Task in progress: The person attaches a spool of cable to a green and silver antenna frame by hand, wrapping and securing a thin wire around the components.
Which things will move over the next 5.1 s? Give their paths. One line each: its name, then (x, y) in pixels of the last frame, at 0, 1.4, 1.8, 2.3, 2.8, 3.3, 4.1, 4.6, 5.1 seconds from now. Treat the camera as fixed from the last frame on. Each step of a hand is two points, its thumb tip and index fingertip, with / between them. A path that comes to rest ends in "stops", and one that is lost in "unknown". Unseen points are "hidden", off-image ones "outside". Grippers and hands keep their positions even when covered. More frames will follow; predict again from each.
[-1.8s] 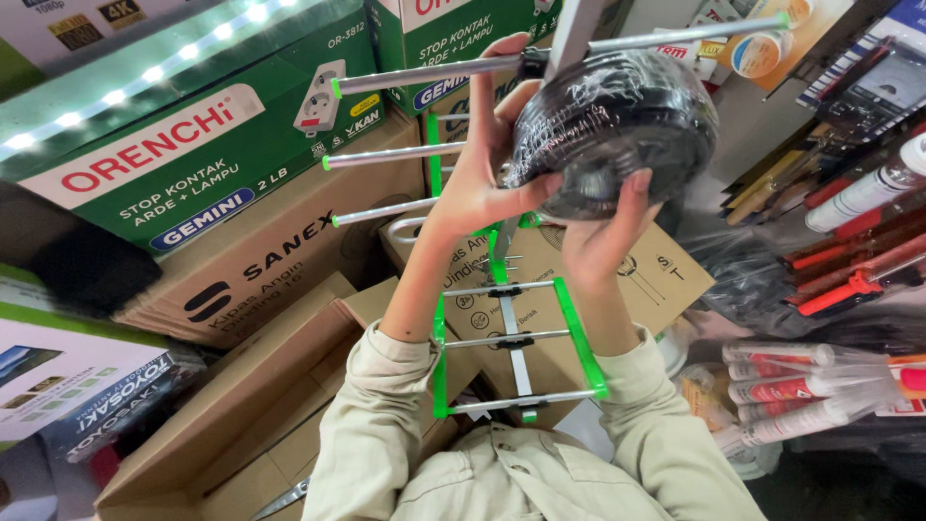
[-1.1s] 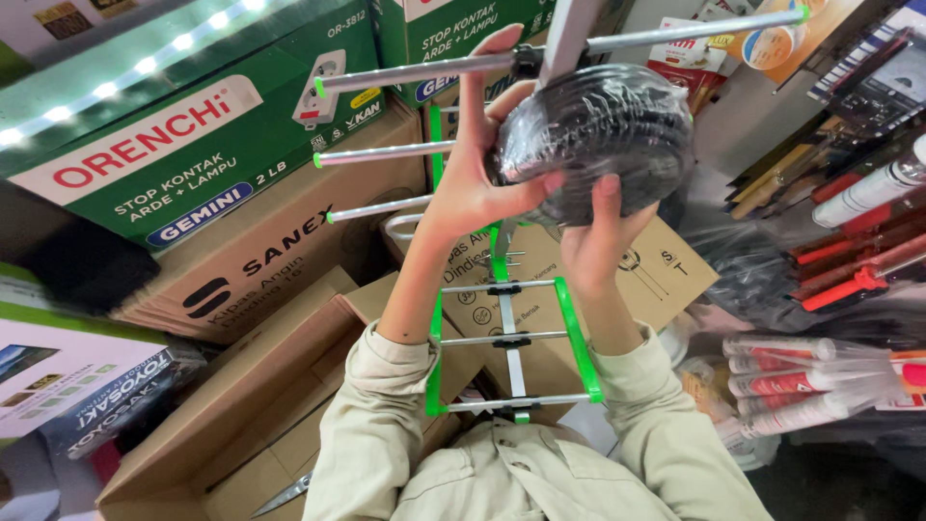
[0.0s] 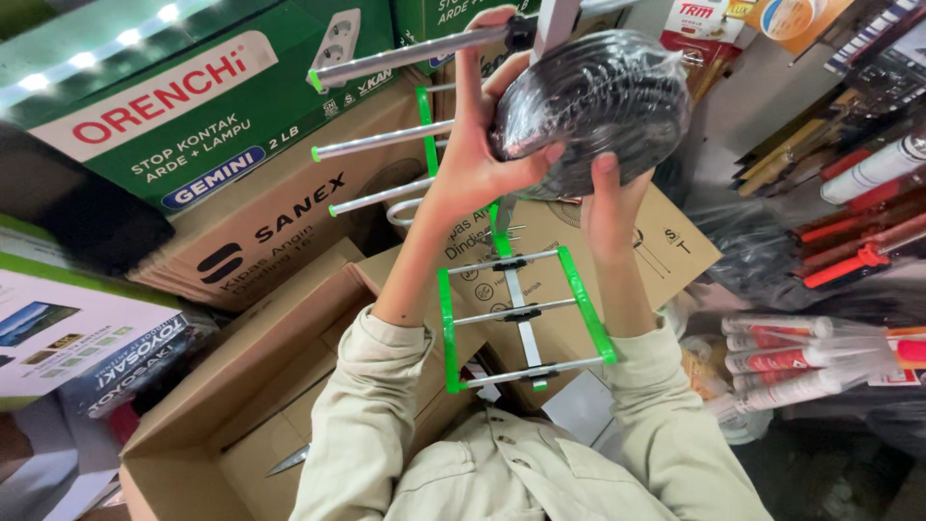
plastic-wrapped black cable coil: (590, 116) (579, 194) (598, 209) (587, 219) (575, 230) (570, 226) (575, 224) (569, 228) (585, 220)
green and silver antenna frame: (503, 207) (501, 245) (518, 241) (500, 239) (481, 238) (483, 259) (482, 250) (473, 253) (487, 244)
black cable tie: hidden (323, 421) (323, 421) (323, 421) (323, 421) (323, 421) (302, 447) (299, 448) (230, 503)
left hand: (560, 153)/(483, 15) (533, 208)/(534, 170) (548, 207)/(545, 189) unknown
right hand: (605, 160)/(636, 111) (584, 227)/(599, 187) (595, 234)/(604, 204) (608, 245)/(617, 235) (485, 380)/(527, 362) (406, 371)/(385, 350) (395, 383)/(393, 373) (403, 396)/(403, 395) (414, 431)/(408, 411)

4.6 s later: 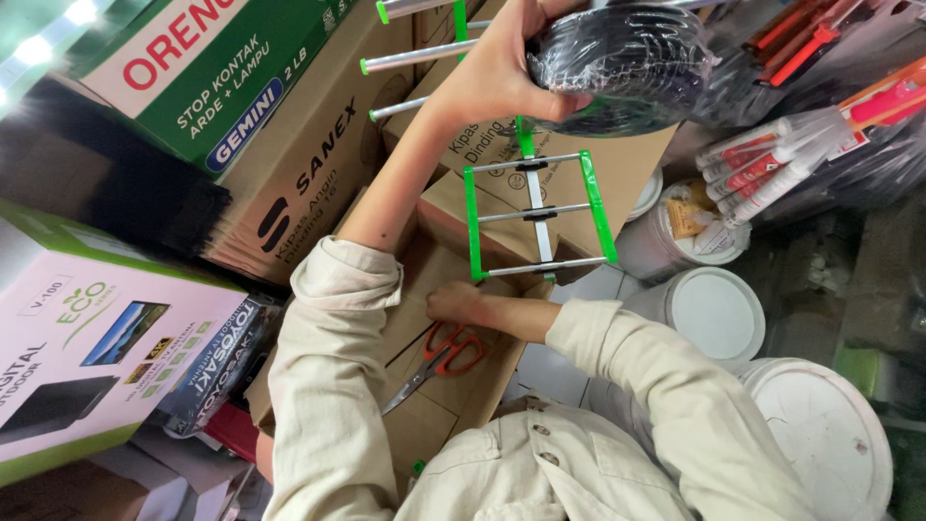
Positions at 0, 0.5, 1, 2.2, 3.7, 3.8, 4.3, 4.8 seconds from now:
plastic-wrapped black cable coil: (618, 68) (624, 63) (635, 30) outside outside outside outside outside
green and silver antenna frame: (524, 123) (529, 117) (538, 115) (555, 69) (552, 58) (551, 59) (561, 52) (555, 63)
black cable tie: (408, 344) (441, 330) (709, 171) (753, 26) (677, 44) (689, 39) (688, 57) (731, 65)
left hand: (574, 105)/(595, 36) (586, 101)/outside (602, 74)/outside outside outside outside (593, 4)/outside (587, 13)/outside
right hand: (447, 315)/(446, 315) (479, 330)/(467, 315) (582, 202)/(575, 199) (711, 69)/(720, 62) (612, 24)/outside (597, 29)/outside (613, 21)/outside (638, 16)/outside

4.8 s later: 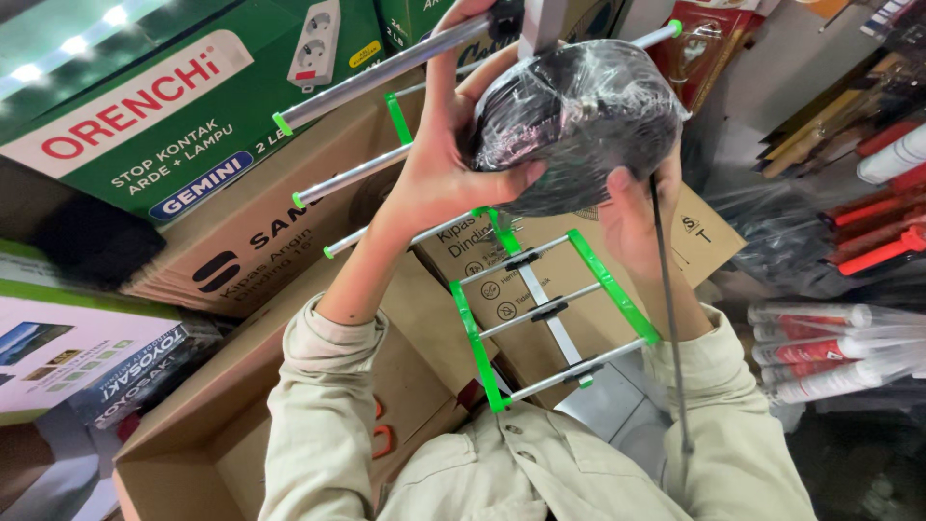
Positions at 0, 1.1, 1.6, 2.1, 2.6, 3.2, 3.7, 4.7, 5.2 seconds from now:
plastic-wrapped black cable coil: (579, 126) (600, 156) (580, 143) (577, 141) (573, 142) (587, 132) (592, 131) (604, 132) (594, 134)
black cable tie: (667, 282) (704, 231) (688, 210) (661, 191) (669, 207) (703, 259) (730, 302) (712, 298) (740, 276)
left hand: (538, 176)/(475, 3) (535, 121)/outside (557, 207)/outside (547, 164)/outside (546, 180)/outside (572, 180)/outside (577, 175)/outside (591, 181)/outside (584, 178)/outside
right hand: (613, 179)/(642, 104) (640, 198)/(710, 125) (598, 181)/(672, 100) (594, 156)/(681, 65) (595, 173)/(656, 111) (681, 150)/(731, 86) (758, 320)/(691, 270) (674, 247)/(665, 229) (678, 213)/(721, 227)

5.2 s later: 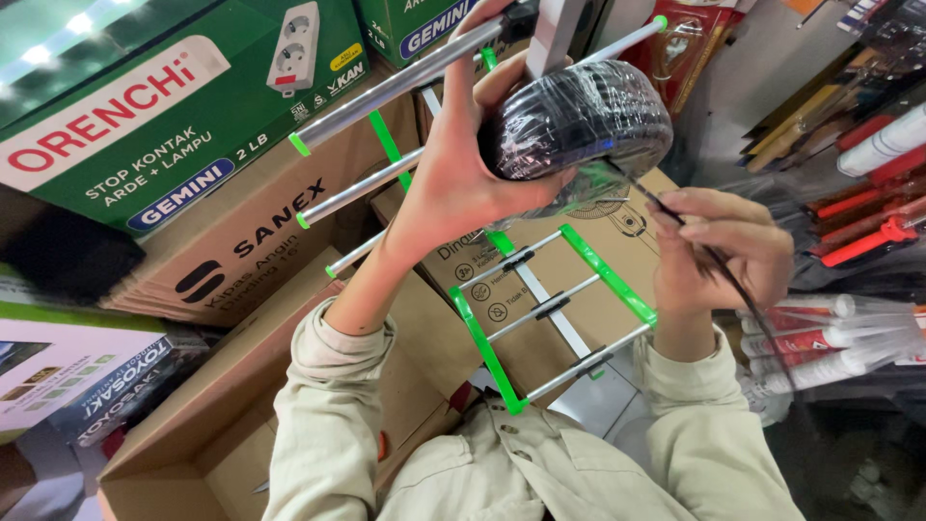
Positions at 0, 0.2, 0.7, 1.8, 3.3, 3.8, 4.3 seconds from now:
black cable tie: (726, 271) (697, 307) (694, 289) (664, 337) (705, 324) (688, 318) (673, 318)
left hand: (570, 177)/outside (572, 182)/outside (578, 181)/outside (567, 172)/(486, 0) (554, 151)/(468, 4) (557, 144)/(472, 1) (562, 136)/(489, 12)
right hand: (664, 210)/(706, 223) (624, 197)/(662, 222) (658, 230)/(647, 180) (590, 284)/(641, 289) (612, 245)/(658, 240) (605, 212)/(635, 212) (599, 258)/(639, 255)

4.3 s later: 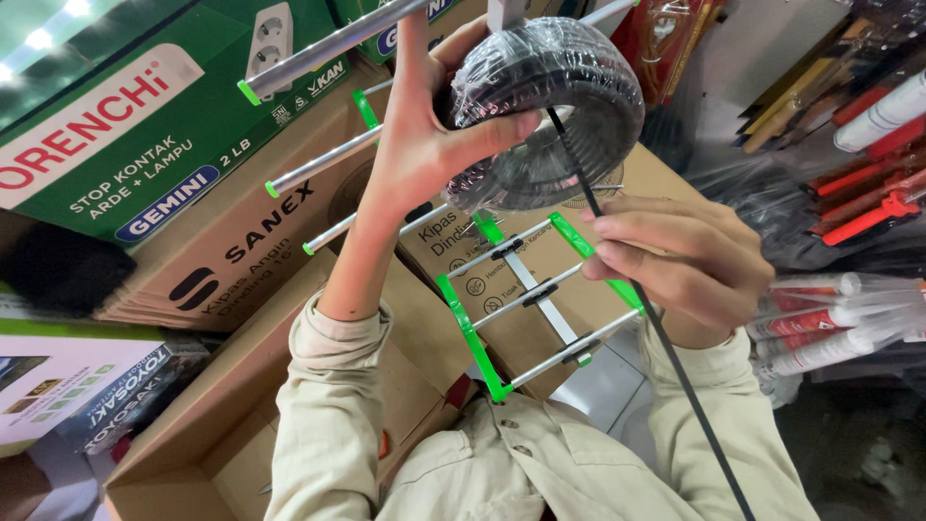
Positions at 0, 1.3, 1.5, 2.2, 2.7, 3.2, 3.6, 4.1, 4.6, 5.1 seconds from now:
plastic-wrapped black cable coil: (544, 113) (540, 120) (541, 123) (540, 127) (538, 123) (538, 125) (540, 132) (563, 140) (588, 124) (628, 101)
black cable tie: (648, 307) (683, 246) (641, 309) (678, 230) (652, 308) (694, 279) (663, 201) (666, 244) (669, 287) (738, 256)
left hand: (531, 126)/(451, 3) (526, 127)/outside (530, 135)/(453, 1) (542, 127)/outside (535, 128)/outside (548, 128)/outside (549, 132)/outside (509, 111)/outside (496, 213)/(302, 43) (520, 247)/(460, 35)
right hand: (573, 249)/(611, 244) (596, 193)/(606, 184) (556, 189)/(571, 180) (631, 186)/(627, 184) (560, 187)/(570, 187) (582, 142)/(590, 134) (572, 130)/(568, 121) (613, 126)/(608, 130) (625, 174)/(639, 169) (699, 132)/(707, 122)

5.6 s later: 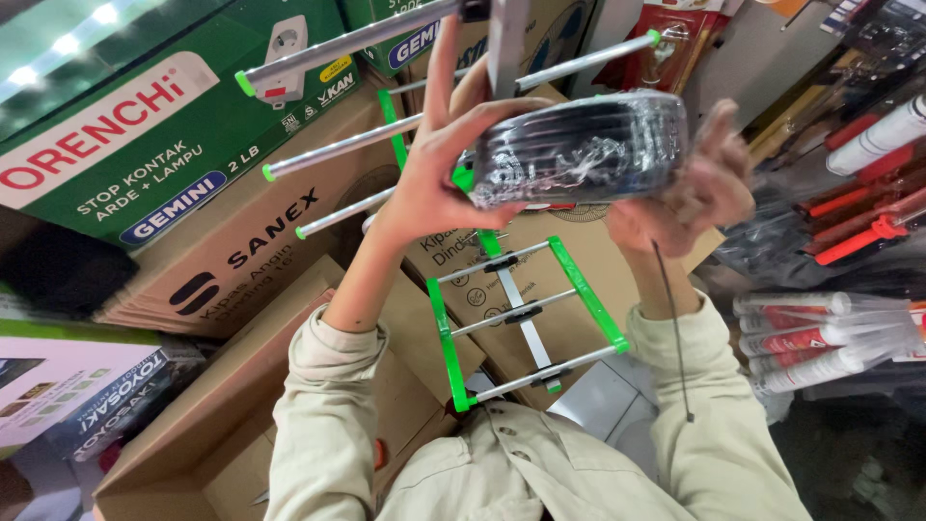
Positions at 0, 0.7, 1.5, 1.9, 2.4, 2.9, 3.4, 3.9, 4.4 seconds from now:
plastic-wrapped black cable coil: (579, 149) (573, 153) (556, 95) (561, 96) (565, 100) (567, 96) (563, 98) stops
black cable tie: (670, 297) (626, 271) (617, 245) (676, 213) (630, 210) (662, 295) (598, 283) (586, 280) (673, 290)
left hand: (522, 202)/(528, 115) (515, 199)/(519, 112) (508, 129)/(481, 57) (504, 101)/(499, 60) (512, 104)/(490, 49) (523, 112)/(496, 51) (528, 114)/(492, 49) (526, 120)/(499, 60) (524, 126)/(492, 59)
right hand: (604, 174)/(633, 204) (633, 263)/(609, 225) (601, 144)/(589, 117) (672, 105)/(634, 97) (615, 146)/(604, 133) (610, 145)/(604, 130) (605, 132)/(620, 144) (600, 132)/(618, 148) (593, 166)/(629, 165)

